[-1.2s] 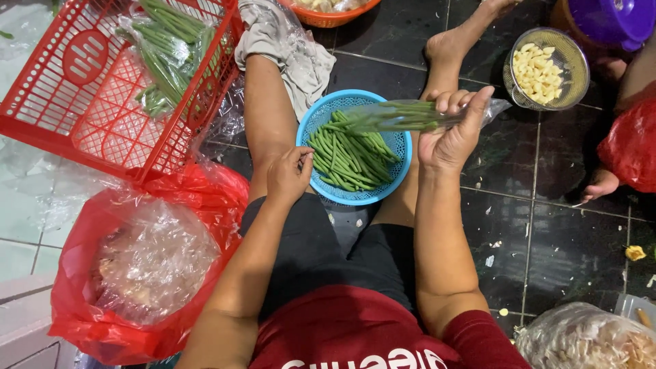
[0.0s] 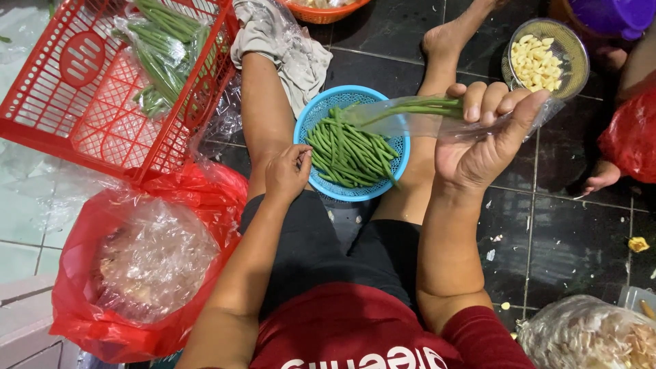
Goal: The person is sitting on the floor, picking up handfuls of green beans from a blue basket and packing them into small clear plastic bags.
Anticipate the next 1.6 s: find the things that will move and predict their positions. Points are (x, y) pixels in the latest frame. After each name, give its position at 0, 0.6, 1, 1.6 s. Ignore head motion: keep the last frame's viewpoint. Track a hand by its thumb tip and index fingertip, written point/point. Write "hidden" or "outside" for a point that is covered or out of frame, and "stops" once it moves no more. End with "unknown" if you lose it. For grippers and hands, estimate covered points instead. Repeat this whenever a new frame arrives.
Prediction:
clear plastic bag: (449, 117) (444, 118) (409, 140) (261, 159)
bunch of green beans: (402, 111) (353, 147) stops
left hand: (307, 155)/(308, 152) (308, 153)/(310, 150) (319, 170)/(337, 167) (237, 152)/(244, 146)
right hand: (541, 104)/(508, 115) (516, 98)/(483, 108) (500, 122)/(460, 138) (381, 176)/(385, 158)

